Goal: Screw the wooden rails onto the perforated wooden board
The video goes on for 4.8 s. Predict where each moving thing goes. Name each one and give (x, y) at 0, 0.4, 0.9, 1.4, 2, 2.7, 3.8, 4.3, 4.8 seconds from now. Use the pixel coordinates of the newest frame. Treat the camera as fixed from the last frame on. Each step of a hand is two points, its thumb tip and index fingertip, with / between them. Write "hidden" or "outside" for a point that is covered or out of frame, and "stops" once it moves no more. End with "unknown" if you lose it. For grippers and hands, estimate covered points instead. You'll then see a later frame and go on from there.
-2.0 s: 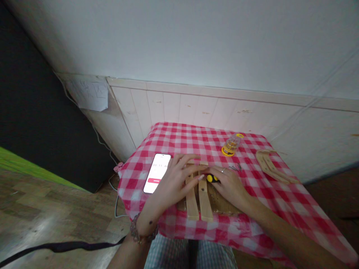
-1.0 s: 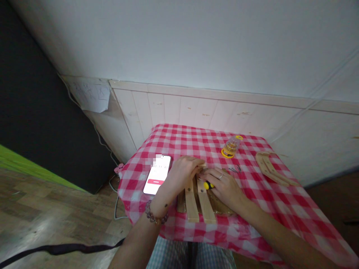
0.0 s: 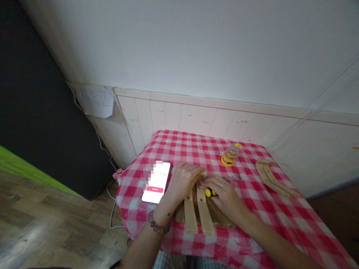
yellow and black screwdriver: (210, 193) (208, 196) (209, 194) (212, 194) (210, 193) (209, 193) (210, 191) (210, 187) (242, 167)
right hand: (214, 188)/(200, 186) (210, 188)/(197, 186) (209, 187)/(200, 187) (213, 188)/(201, 186) (212, 188)/(200, 186) (210, 186)/(200, 187) (209, 187)/(200, 187) (206, 186)/(197, 183) (228, 159)/(224, 154)

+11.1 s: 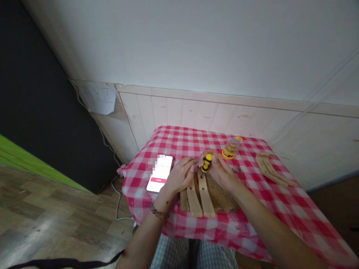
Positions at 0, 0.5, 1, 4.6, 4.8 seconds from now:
right hand: (212, 156)/(204, 159) (213, 152)/(196, 154) (205, 158)/(199, 161) (206, 157)/(200, 156) (205, 157)/(202, 156)

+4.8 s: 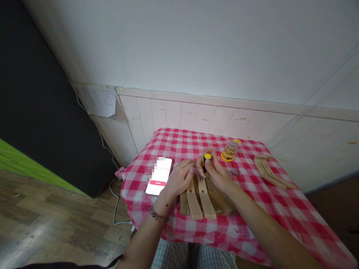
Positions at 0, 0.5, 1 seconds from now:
right hand: (204, 159)/(201, 159) (212, 148)/(204, 165) (210, 153)/(201, 168)

